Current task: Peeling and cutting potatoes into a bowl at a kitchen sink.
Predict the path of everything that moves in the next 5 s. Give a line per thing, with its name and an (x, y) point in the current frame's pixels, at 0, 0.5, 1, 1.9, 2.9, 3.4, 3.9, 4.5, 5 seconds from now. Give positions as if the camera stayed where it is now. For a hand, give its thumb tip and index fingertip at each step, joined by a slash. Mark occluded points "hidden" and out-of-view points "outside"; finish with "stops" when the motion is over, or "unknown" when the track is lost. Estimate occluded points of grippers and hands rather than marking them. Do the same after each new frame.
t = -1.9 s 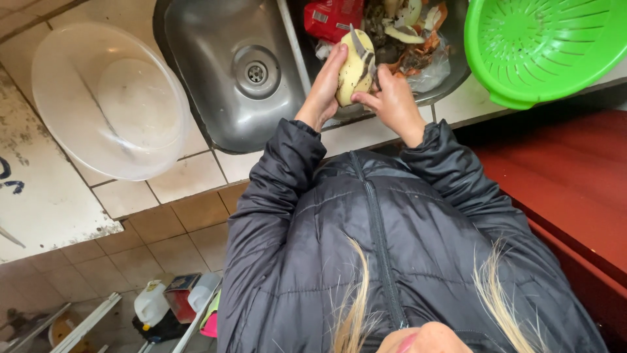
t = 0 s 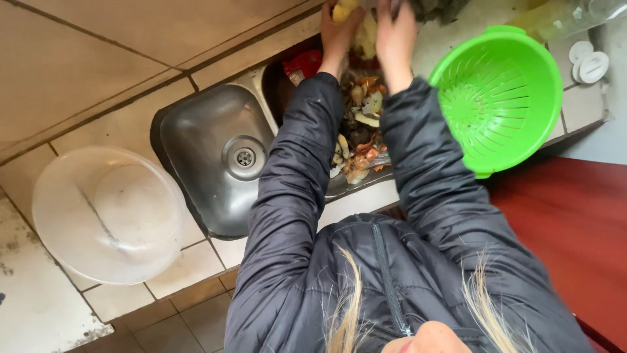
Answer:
peeled potato: (348, 12) (357, 23) (363, 25) (339, 28) (353, 29) (350, 32) (350, 9) (346, 37) (346, 42)
black-handled kitchen knife: hidden (365, 71) (376, 64) (371, 5) (448, 42) stops
clear plastic bottle: (580, 17) (580, 17) (580, 17) (580, 17) (580, 17) hidden hidden (611, 60) hidden
left hand: (361, 11)/outside outside outside (333, 21)/(336, 21) (342, 15)/(349, 12) (334, 0)/(320, 7) (350, 1)/outside (338, 14)/(341, 12) (339, 18)/(336, 12)

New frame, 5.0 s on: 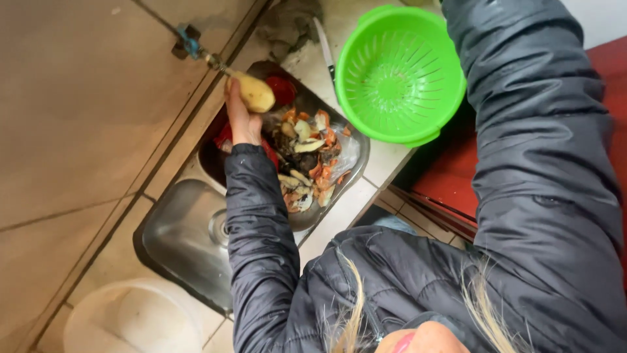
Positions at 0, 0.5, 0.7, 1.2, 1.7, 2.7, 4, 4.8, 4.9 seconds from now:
peeled potato: (254, 93) (254, 78) (245, 75) (241, 73) (246, 68) (262, 88) (242, 76) (234, 69) (234, 65)
left hand: (234, 81)/(232, 76) (230, 69)/(224, 69) (220, 72)/(221, 72) (220, 84)/(230, 82) (236, 58)/(224, 66) (235, 70)/(251, 59) (239, 73)/(255, 72) (245, 76)/(227, 65) (250, 75)/(227, 62)

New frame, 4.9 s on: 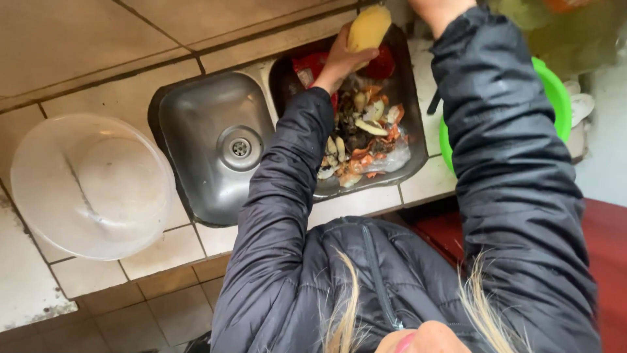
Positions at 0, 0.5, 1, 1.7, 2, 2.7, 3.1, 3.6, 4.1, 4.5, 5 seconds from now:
peeled potato: (368, 29) (377, 29) (376, 31) (375, 47) (369, 33) (355, 90) (339, 132) (326, 158) (348, 171) (351, 160) (347, 162)
black-handled kitchen knife: (434, 101) (434, 101) (434, 101) (434, 101) (434, 101) (434, 101) (456, 74) (344, 139) (361, 152) (364, 166) (363, 166)
left hand: (376, 51)/(363, 22) (380, 37)/(369, 16) (368, 29)/(370, 10) (355, 11)/(367, 16) (379, 29)/(368, 10) (363, 82)/(361, 65) (336, 122)/(340, 106) (312, 142)/(331, 131) (336, 153)/(350, 140) (333, 145)/(348, 129) (328, 148)/(353, 144)

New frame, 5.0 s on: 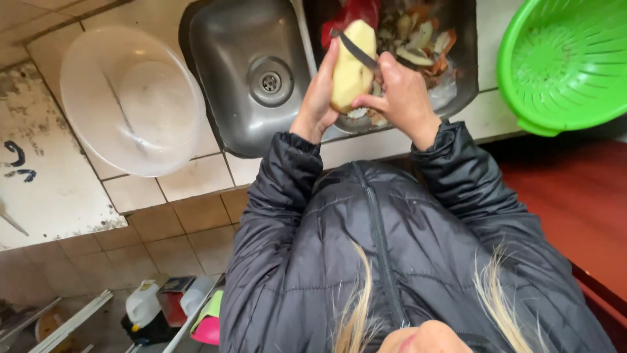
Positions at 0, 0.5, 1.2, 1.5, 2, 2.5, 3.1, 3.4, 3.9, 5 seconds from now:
peeled potato: (354, 66) (342, 60) (352, 64) (349, 56) (354, 49) (349, 40) (351, 36) (353, 31) (364, 36) (307, 71)
black-handled kitchen knife: (364, 57) (371, 77) (368, 58) (354, 84) (371, 51) (370, 46) (361, 45) (361, 57) (371, 38) hidden
left hand: (331, 45)/(362, 45) (318, 39)/(350, 31) (340, 40)/(347, 21) (328, 34)/(340, 13) (346, 29)/(351, 18) (327, 21)/(353, 12) (334, 18)/(340, 6) (322, 17)/(344, 4) (332, 22)/(363, 13) (289, 61)/(305, 42)
right hand: (350, 101)/(383, 76) (366, 86)/(364, 87) (352, 108)/(382, 79) (351, 105)/(379, 87) (350, 95)/(380, 70) (384, 55)/(391, 85) (355, 80)/(392, 66) (374, 69)/(384, 82) (362, 81)/(394, 62) outside

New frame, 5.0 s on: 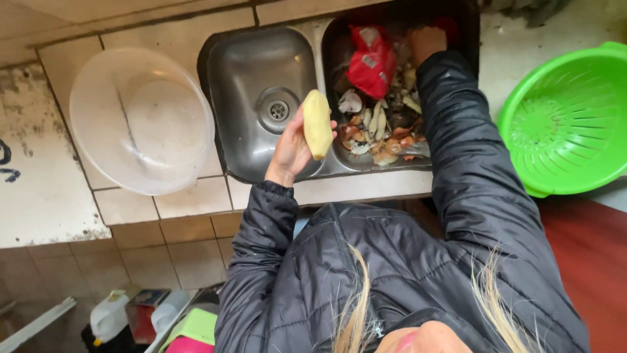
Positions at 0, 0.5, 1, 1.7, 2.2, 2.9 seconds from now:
peeled potato: (316, 124) (344, 94) (365, 100) (366, 107) (360, 113) (368, 125)
black-handled kitchen knife: hidden hidden hidden (376, 101) (368, 117) (382, 108)
red plastic ladle: (446, 29) (476, 67) (533, 138) (535, 153) stops
left hand: (301, 113)/(316, 97) (331, 82)/(347, 73) (362, 78)/(379, 83) (353, 84)/(378, 85) (348, 88)/(370, 84) (374, 148)/(372, 90)

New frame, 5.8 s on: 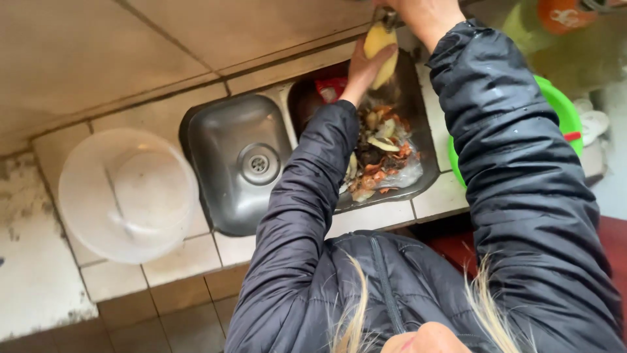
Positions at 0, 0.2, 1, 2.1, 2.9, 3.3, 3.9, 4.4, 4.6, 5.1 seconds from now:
peeled potato: (380, 53) (373, 90) (153, 237) (119, 241) (120, 256) (117, 252) (129, 244) (129, 229) stops
black-handled kitchen knife: hidden hidden (156, 220) (114, 262) (88, 238) (95, 272) (133, 262) (116, 244) (85, 240) (91, 238)
left hand: (394, 46)/(379, 33) (373, 78)/(371, 73) (127, 237)/(152, 219) (95, 251)/(104, 225) (91, 261)/(98, 238) (92, 263)/(101, 238) (92, 233)/(93, 227) (98, 230)/(103, 224) (96, 232)/(102, 223) (96, 229)/(106, 216)

